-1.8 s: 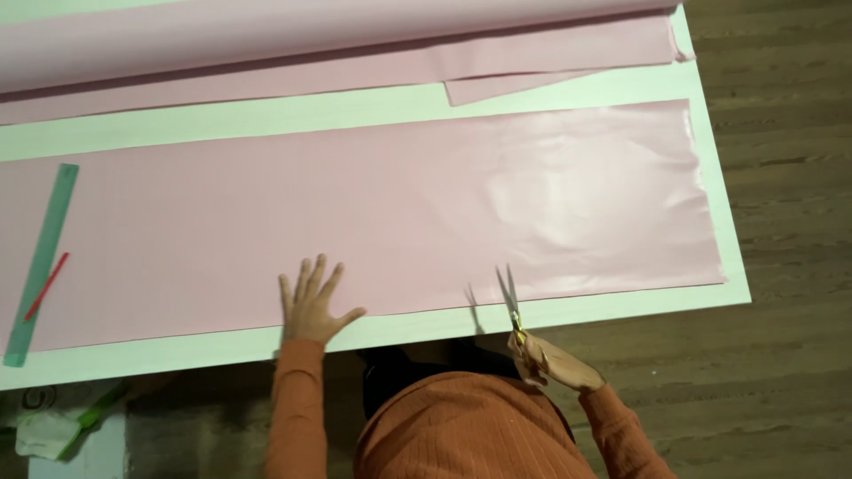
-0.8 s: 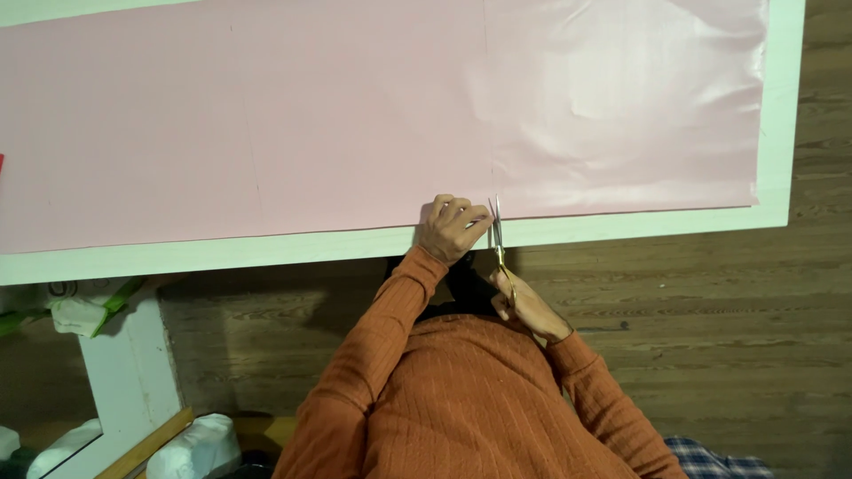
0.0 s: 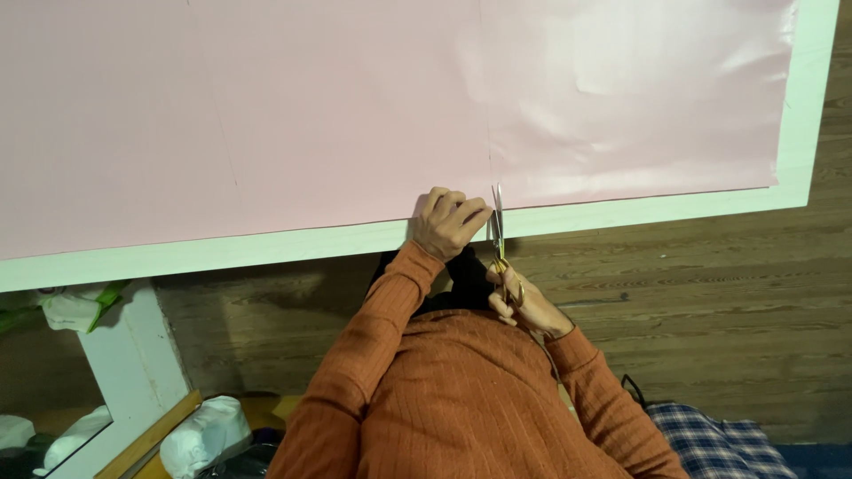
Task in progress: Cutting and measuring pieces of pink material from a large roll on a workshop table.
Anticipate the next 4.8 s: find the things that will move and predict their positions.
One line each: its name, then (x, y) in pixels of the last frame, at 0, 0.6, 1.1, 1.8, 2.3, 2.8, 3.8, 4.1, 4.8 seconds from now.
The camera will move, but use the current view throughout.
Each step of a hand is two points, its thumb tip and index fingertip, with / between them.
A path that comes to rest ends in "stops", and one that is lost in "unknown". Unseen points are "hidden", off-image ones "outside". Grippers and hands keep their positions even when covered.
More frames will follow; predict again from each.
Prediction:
gold-handled scissors: (501, 246) (497, 246) (497, 245) (496, 241) (497, 235) (499, 227) (498, 221) (498, 219) (497, 215)
right hand: (511, 265)/(488, 283) (497, 271)/(486, 282) (496, 272)/(484, 281) (492, 270)/(487, 282) (494, 263)/(492, 280) (497, 253)/(495, 272) (496, 250)/(498, 269) (502, 244)/(491, 262) (497, 240)/(491, 258)

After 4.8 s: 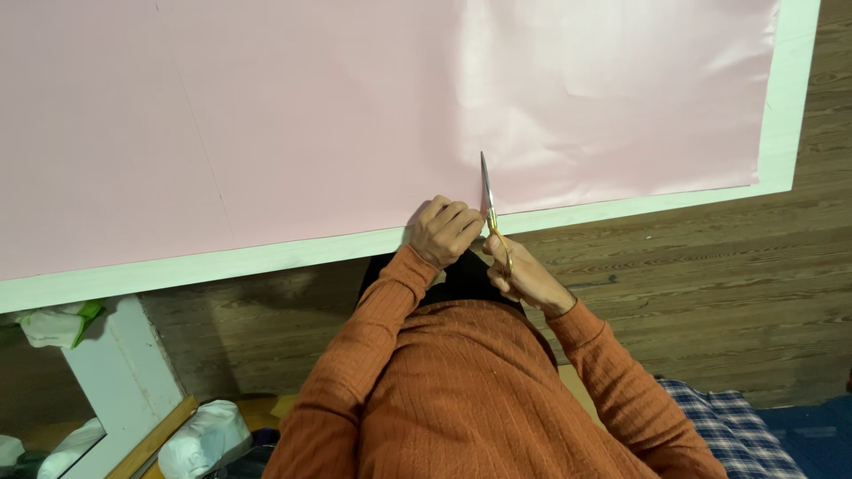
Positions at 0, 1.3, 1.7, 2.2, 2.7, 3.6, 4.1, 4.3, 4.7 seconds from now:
gold-handled scissors: (491, 216) (492, 204) (493, 193) (495, 181) (495, 167) (492, 148) (489, 131) (489, 123) (489, 108)
long pink strip of material: (366, 106) (353, 97) stops
left hand: (484, 228)/(477, 219) (474, 240)/(470, 220) (469, 242)/(456, 243) (474, 241)/(468, 232) (486, 246)/(474, 228) (487, 248)/(473, 232) (490, 245)/(485, 219) (490, 246)/(489, 217) (494, 253)/(491, 214)
right hand: (493, 241)/(487, 259) (494, 226)/(474, 217) (494, 217)/(472, 216) (497, 203)/(475, 215) (495, 188)/(477, 211) (501, 162)/(480, 194) (497, 153)/(483, 182) (495, 145)/(482, 178) (496, 129)/(476, 158)

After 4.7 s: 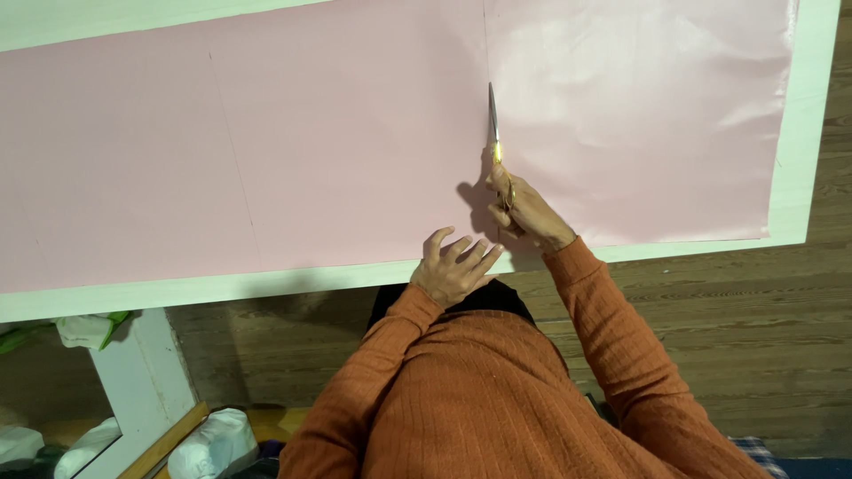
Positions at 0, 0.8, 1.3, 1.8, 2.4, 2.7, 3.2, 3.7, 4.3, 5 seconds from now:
gold-handled scissors: (497, 146) (497, 120) (496, 102) (497, 82) (495, 61) (494, 47) (487, 23) (525, 32) (601, 210) (429, 318)
long pink strip of material: (370, 130) (369, 127) (368, 127) (369, 128) (368, 128) (368, 130) (363, 134) (347, 143) (196, 159) (269, 160)
left hand: (497, 283)/(495, 245) (500, 283)/(496, 245) (500, 284)/(496, 245) (500, 284)/(496, 245) (499, 285)/(497, 245) (501, 287)/(496, 246) (499, 287)/(495, 246) (497, 285)/(496, 247) (493, 292)/(491, 242) (349, 277)/(336, 265)
right hand: (502, 167)/(483, 191) (498, 140)/(497, 171) (496, 119)/(496, 153) (497, 96)/(497, 134) (494, 71)/(500, 113) (494, 56)/(502, 101) (489, 32)/(493, 77) (523, 47)/(512, 86) (609, 237)/(580, 248) (444, 336)/(447, 340)

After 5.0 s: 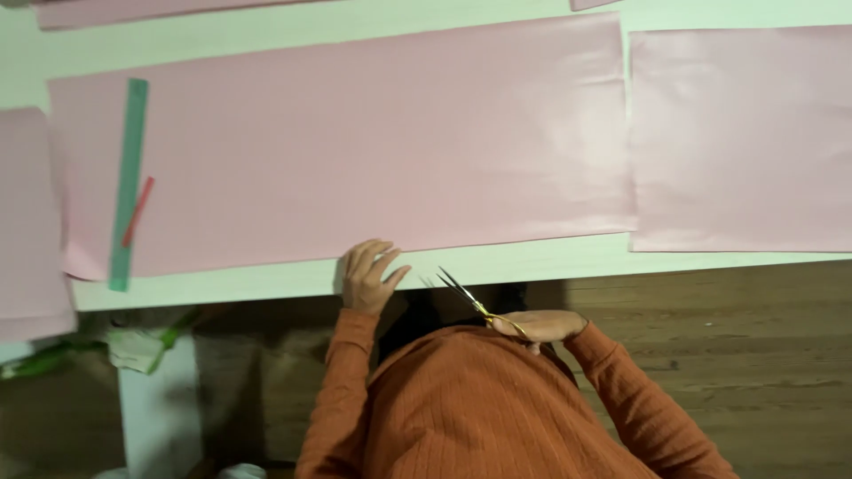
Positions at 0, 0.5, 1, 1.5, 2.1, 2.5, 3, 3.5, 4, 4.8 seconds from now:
gold-handled scissors: (481, 309) (473, 280) (466, 266) (467, 263) (468, 262) (467, 260) (467, 253) (467, 248) (467, 237) (467, 227)
long pink strip of material: (346, 152) (378, 134) (383, 130) stops
left hand: (405, 266)/(396, 251) (453, 241)/(451, 238) (452, 232)/(454, 228) (454, 229)/(453, 226) (452, 227)/(452, 225) (456, 228)/(453, 225) (454, 228)/(454, 225) (457, 231)/(455, 227) (456, 232)/(454, 228) (454, 240)/(444, 247)
right hand: (498, 323)/(496, 335) (474, 296)/(476, 315) (464, 285)/(460, 300) (465, 283)/(458, 298) (465, 283)/(461, 298) (463, 284)/(462, 298) (463, 276)/(468, 294) (463, 271)/(466, 289) (465, 257)/(463, 276) (465, 241)/(458, 266)

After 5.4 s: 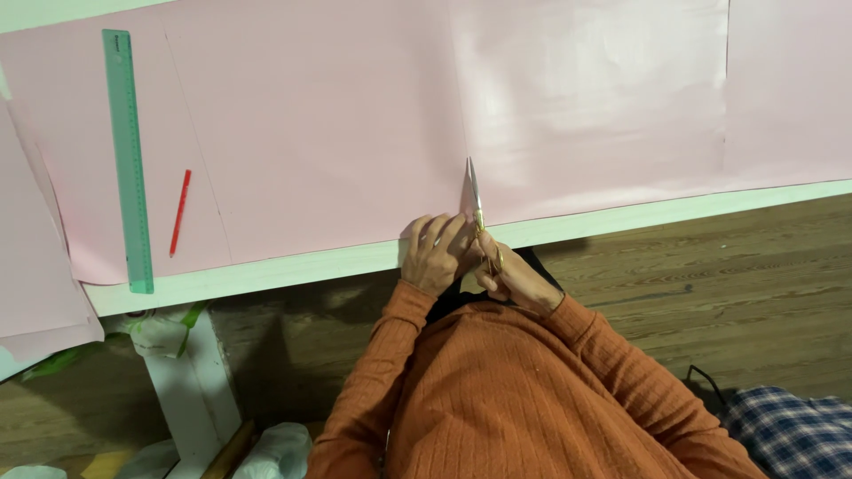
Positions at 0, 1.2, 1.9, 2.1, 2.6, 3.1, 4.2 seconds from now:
gold-handled scissors: (479, 218) (478, 187) (476, 157) (474, 146) (468, 124) (464, 104) (453, 44)
long pink strip of material: (379, 116) (383, 112) (384, 106) (383, 104) (371, 98) (366, 92) (358, 87)
left hand: (475, 248)/(464, 232) (471, 252)/(456, 255) (483, 255)/(464, 245) (483, 252)/(466, 242) (486, 253)/(471, 230) (484, 250)/(473, 222) (484, 247)/(473, 219)
right hand: (486, 231)/(462, 255) (477, 207)/(460, 225) (477, 173)/(474, 199) (476, 163)/(475, 191) (469, 135)/(463, 169) (464, 111)/(456, 137) (450, 53)/(451, 97)

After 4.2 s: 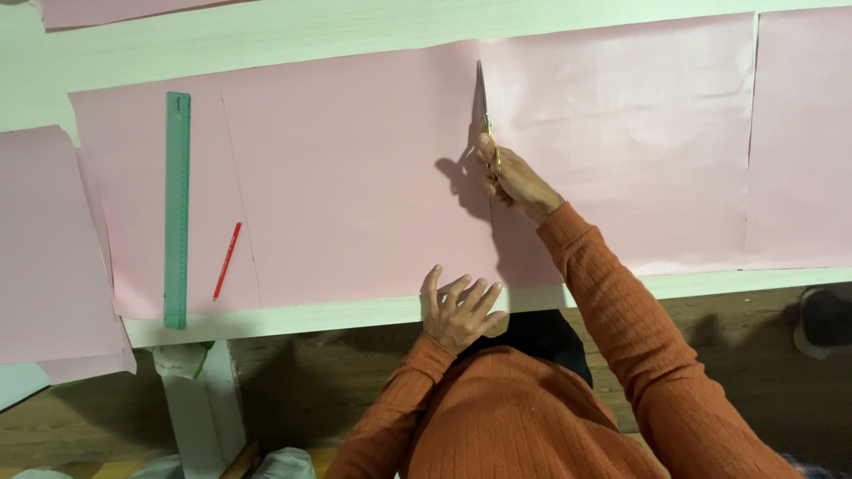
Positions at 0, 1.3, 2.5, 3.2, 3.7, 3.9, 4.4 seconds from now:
gold-handled scissors: (487, 126) (478, 78) (675, 230) (821, 255) outside outside (845, 223)
long pink strip of material: (397, 173) (300, 193) (281, 270) stops
smooth pink square: hidden (615, 156) (552, 196) (676, 186) (738, 195) (725, 191) (688, 198)
left hand: (505, 314)/(495, 287) (500, 312)/(492, 287) (494, 320)/(482, 297) (540, 300)/(562, 284) (642, 321)/(641, 279) (629, 309)/(635, 277) (590, 317)/(585, 289)
right hand: (484, 137)/(481, 171) (470, 99)/(469, 127) (645, 254)/(695, 245) (802, 254)/(823, 258) (816, 271)/outside (809, 257)/outside (802, 239)/(828, 239)

